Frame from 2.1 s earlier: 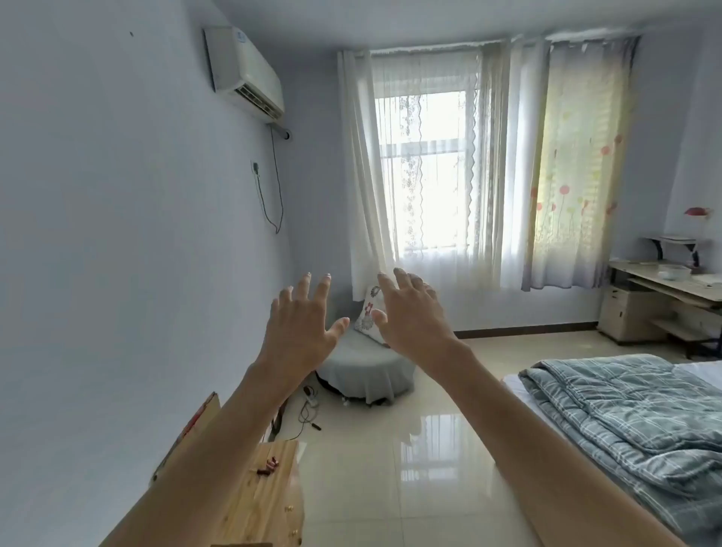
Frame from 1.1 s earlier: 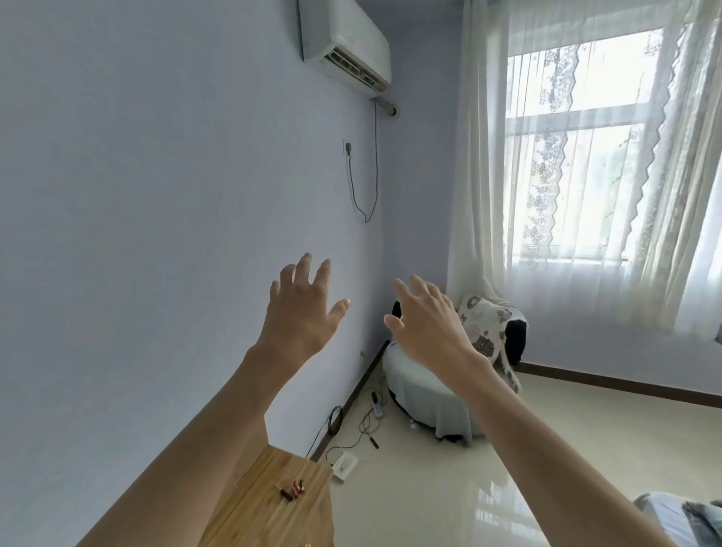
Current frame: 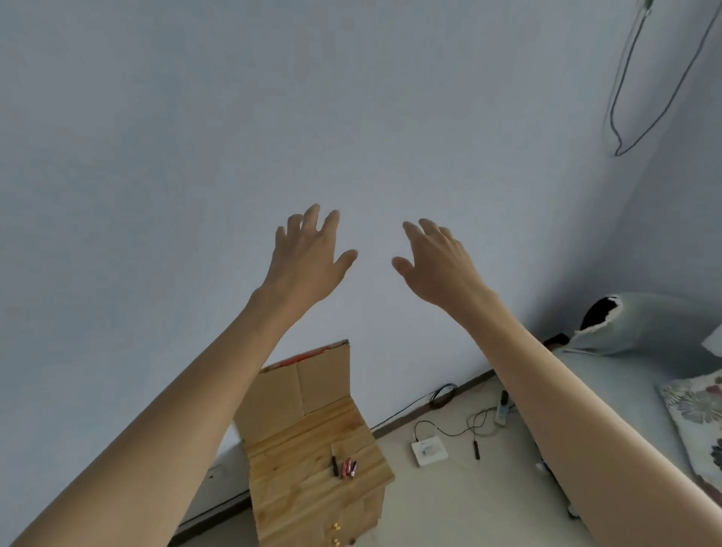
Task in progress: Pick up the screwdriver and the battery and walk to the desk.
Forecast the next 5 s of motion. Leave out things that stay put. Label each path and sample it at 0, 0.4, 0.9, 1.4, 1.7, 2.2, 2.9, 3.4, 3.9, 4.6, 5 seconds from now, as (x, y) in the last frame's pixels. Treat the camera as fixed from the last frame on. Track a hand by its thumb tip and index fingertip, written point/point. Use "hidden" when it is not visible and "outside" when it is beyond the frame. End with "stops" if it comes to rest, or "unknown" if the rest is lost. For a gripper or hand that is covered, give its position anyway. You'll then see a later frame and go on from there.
small black screwdriver: (334, 461) (334, 461) (334, 461) (334, 461) (333, 452) (333, 454) (331, 460) (327, 455) (336, 404) (524, 313) outside
bunch of red and dark batteries: (347, 468) (347, 468) (347, 468) (347, 468) (347, 468) (346, 470) (347, 468) (348, 459) (357, 397) (575, 333) outside
left hand: (353, 250)/(330, 210) (341, 291)/(319, 266) (338, 409)/(321, 395) (338, 461)/(329, 446) (336, 466)/(334, 450) (331, 468)/(331, 455) (329, 465)/(329, 457) (326, 460)/(327, 453) (335, 410)/(337, 401) (514, 319)/(524, 313) outside
right hand: (399, 256)/(412, 229) (368, 286)/(370, 266) (363, 416)/(357, 400) (353, 478)/(352, 458) (346, 488)/(352, 459) (341, 482)/(348, 462) (344, 477)/(347, 460) (343, 469)/(347, 454) (351, 407)/(356, 392) (554, 335)/(572, 327) outside

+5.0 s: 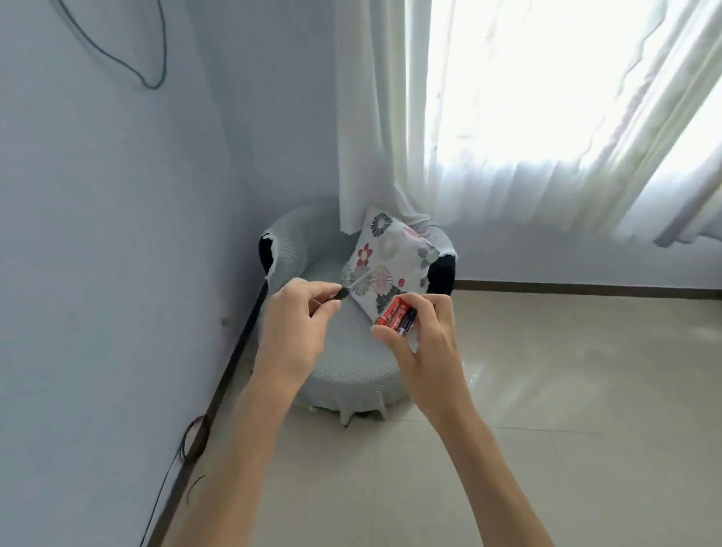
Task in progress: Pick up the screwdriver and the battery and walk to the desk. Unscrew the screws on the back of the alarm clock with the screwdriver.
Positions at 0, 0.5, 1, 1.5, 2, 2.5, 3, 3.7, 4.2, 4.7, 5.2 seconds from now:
small black screwdriver: (342, 293) (584, 235) (721, 185) outside outside outside outside outside outside outside outside
bunch of red and dark batteries: (396, 317) (634, 258) outside outside outside outside outside outside outside outside outside
left hand: (335, 300)/(340, 285) (569, 240)/(582, 237) (699, 191)/(710, 196) outside outside outside outside outside outside outside outside
right hand: (376, 325)/(395, 301) (605, 261)/(632, 249) outside outside outside outside outside outside outside outside outside

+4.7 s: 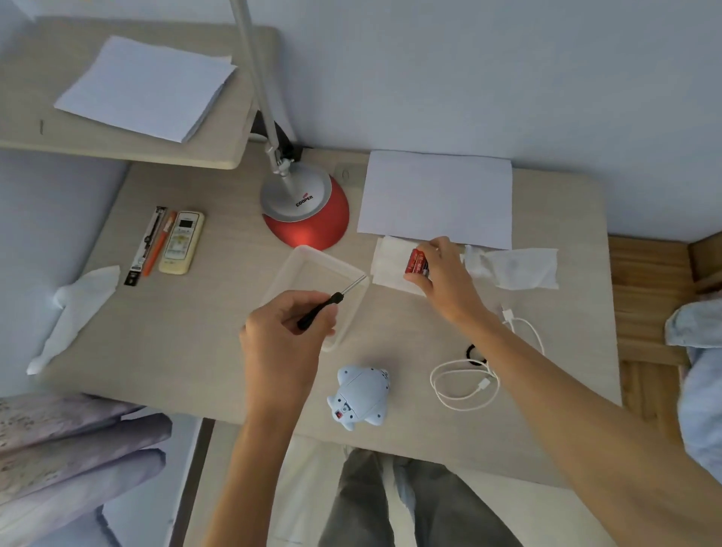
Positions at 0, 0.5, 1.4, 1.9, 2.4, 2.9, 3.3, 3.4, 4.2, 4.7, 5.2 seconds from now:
small black screwdriver: (335, 299) (325, 317) (289, 401) (319, 404) (322, 400) (322, 396) (321, 392) (327, 396) (322, 390) (325, 393) (326, 397)
left hand: (329, 311)/(329, 299) (318, 328)/(321, 319) (283, 406)/(287, 399) (317, 409)/(322, 405) (321, 403)/(326, 397) (321, 398)/(324, 399) (324, 388)/(316, 394) (324, 382)/(319, 396) (325, 385)/(322, 377) (318, 388)/(322, 385) (314, 390)/(311, 398)
right hand: (409, 274)/(422, 255) (407, 283)/(421, 254) (353, 423)/(353, 372) (348, 419)/(359, 372) stops

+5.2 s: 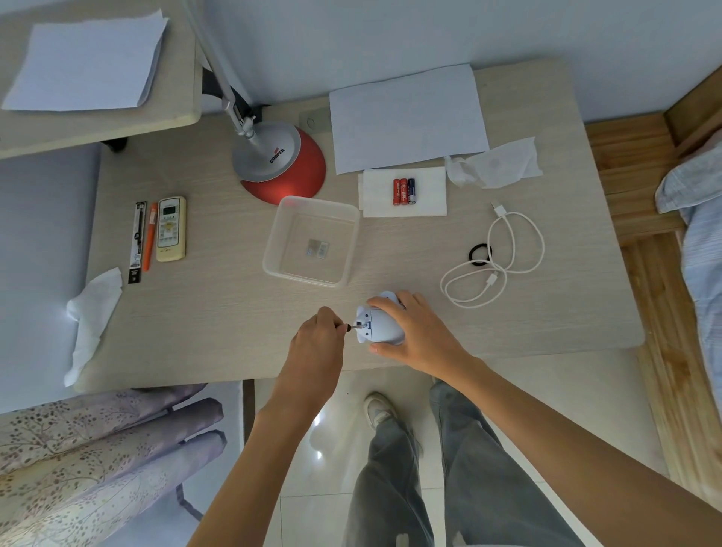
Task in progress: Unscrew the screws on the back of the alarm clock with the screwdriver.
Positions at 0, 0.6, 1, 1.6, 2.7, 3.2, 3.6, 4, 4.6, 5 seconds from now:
small black screwdriver: (347, 327) (341, 325) (345, 318) (350, 322) (344, 325) (280, 319) (270, 320) stops
left hand: (334, 323)/(334, 331) (346, 322)/(333, 322) (348, 322)/(348, 318) (335, 324)/(342, 325) (339, 327)/(350, 318) (282, 324)/(280, 316) (271, 324)/(267, 319) (324, 330)/(315, 307) (376, 333)/(371, 304) (375, 334)/(371, 303)
right hand: (372, 348)/(373, 302) (371, 347)/(374, 303) (371, 346)/(373, 302) (371, 346)/(373, 302) (372, 345)/(374, 302) (371, 344)/(374, 302) (373, 343)/(374, 302) (375, 336)/(378, 294) (391, 332)/(368, 302) (397, 332)/(370, 315)

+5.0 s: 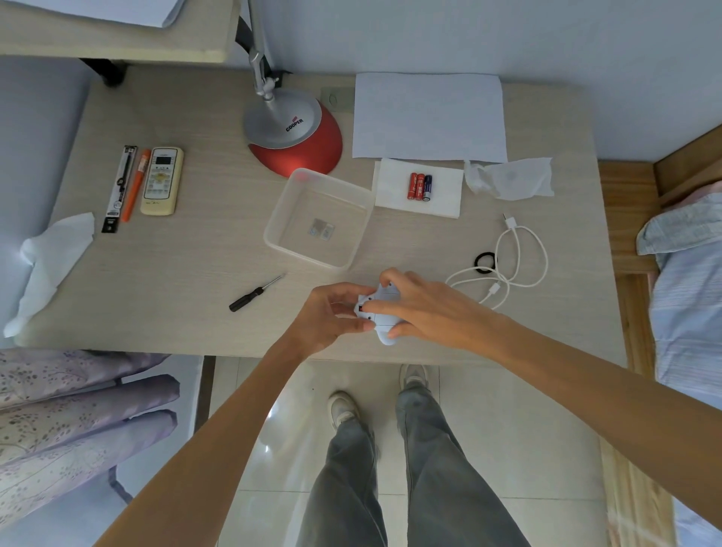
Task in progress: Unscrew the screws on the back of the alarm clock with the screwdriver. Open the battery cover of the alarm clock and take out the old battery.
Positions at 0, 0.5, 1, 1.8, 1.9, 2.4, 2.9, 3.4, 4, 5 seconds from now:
light blue animal-shaped alarm clock: (382, 311) (382, 312) (383, 311) (387, 311) (388, 311) (385, 312) (366, 316) stops
light blue battery cover: (387, 310) (387, 309) (391, 306) (526, 304) (527, 308) (531, 315) stops
dark blue battery: hidden hidden hidden (391, 301) (391, 300) (388, 302) (367, 305) (368, 306) (369, 307) (349, 264)
orange battery: hidden hidden hidden (391, 311) (390, 310) (387, 312) (368, 318) stops
left hand: (371, 326)/(371, 294) (373, 325)/(373, 293) (371, 325)/(371, 293) (377, 329)/(376, 293) (376, 328)/(374, 293) (370, 331)/(369, 295) (351, 334)/(352, 298) stops
right hand: (394, 328)/(369, 306) (392, 327)/(373, 305) (393, 321)/(378, 296) (517, 309)/(537, 289) (518, 312)/(539, 294) (514, 320)/(543, 296) (386, 346)/(362, 298) (383, 339)/(352, 295) (371, 326)/(364, 292) (356, 266)/(360, 261)

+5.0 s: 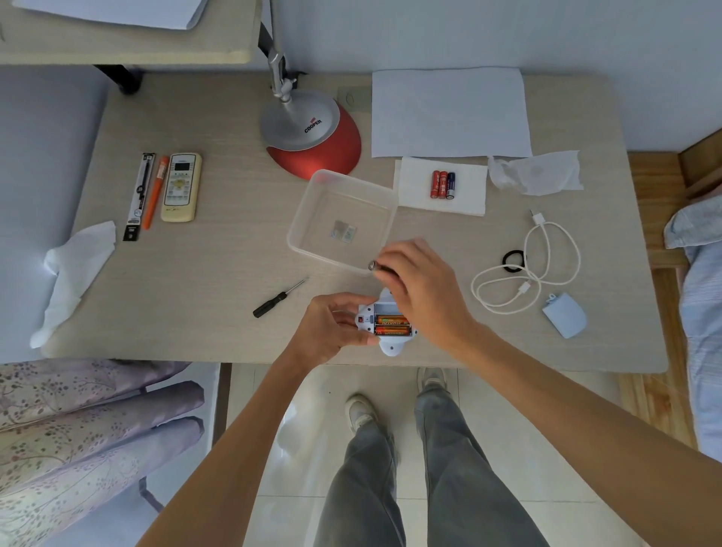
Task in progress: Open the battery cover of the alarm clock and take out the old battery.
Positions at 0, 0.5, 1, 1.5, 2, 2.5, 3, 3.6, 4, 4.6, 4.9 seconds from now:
light blue animal-shaped alarm clock: (388, 323) (391, 321) (389, 321) (373, 326) (372, 327) (382, 328) (382, 326) (382, 326) (383, 327) (385, 331) (378, 325)
dark blue battery: (376, 266) (356, 234) (360, 239) stops
orange battery: (391, 321) (392, 320) (392, 320) (375, 323) (375, 324) (381, 330) (380, 326) (379, 324) (385, 322) (378, 313) (351, 263)
left hand: (375, 341)/(374, 303) (376, 340)/(373, 303) (376, 342)/(372, 306) (355, 344)/(369, 301) (358, 345)/(376, 307) (371, 348)/(385, 315) (368, 348)/(392, 309) (370, 349)/(395, 310) (376, 333)/(394, 306) (376, 313)/(384, 301) (355, 269)/(359, 255)
right hand: (382, 269)/(386, 263) (358, 241)/(365, 229) (416, 346)/(405, 293) (397, 337)/(395, 316) (376, 353)/(380, 303) (382, 351)/(384, 293) (377, 371)/(374, 296) (376, 364)/(375, 295) stops

